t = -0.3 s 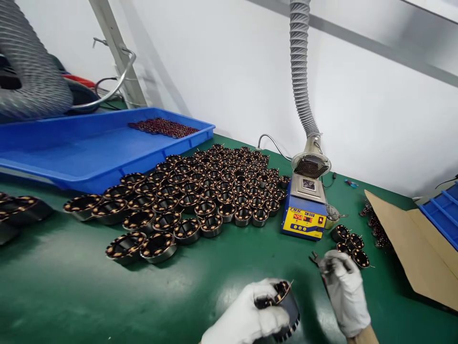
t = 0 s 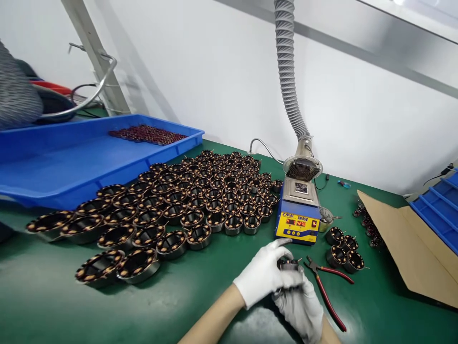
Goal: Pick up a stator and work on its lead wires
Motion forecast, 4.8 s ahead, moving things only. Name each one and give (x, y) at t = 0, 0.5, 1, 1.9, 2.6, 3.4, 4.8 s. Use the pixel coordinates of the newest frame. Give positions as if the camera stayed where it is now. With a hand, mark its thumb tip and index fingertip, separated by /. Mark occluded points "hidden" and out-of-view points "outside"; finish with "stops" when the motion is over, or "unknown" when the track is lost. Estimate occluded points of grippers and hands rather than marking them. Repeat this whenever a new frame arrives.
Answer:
copper-wound stator with lead wires: (288, 274) (282, 275) (285, 274) (284, 276) (277, 280) stops
left hand: (294, 290)/(295, 267) (274, 238)/(278, 247) (265, 233)/(265, 231) (275, 242)/(274, 240) (272, 240)/(273, 241) (277, 257)/(275, 252) (277, 262)/(275, 261)
right hand: (295, 273)/(280, 269) (290, 268)/(275, 267) (294, 265)/(276, 262) (292, 267)/(272, 270) (264, 291)/(277, 274) stops

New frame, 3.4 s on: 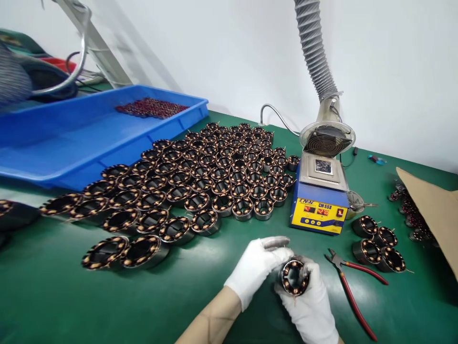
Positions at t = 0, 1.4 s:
left hand: (294, 254)/(291, 244) (294, 259)/(292, 257)

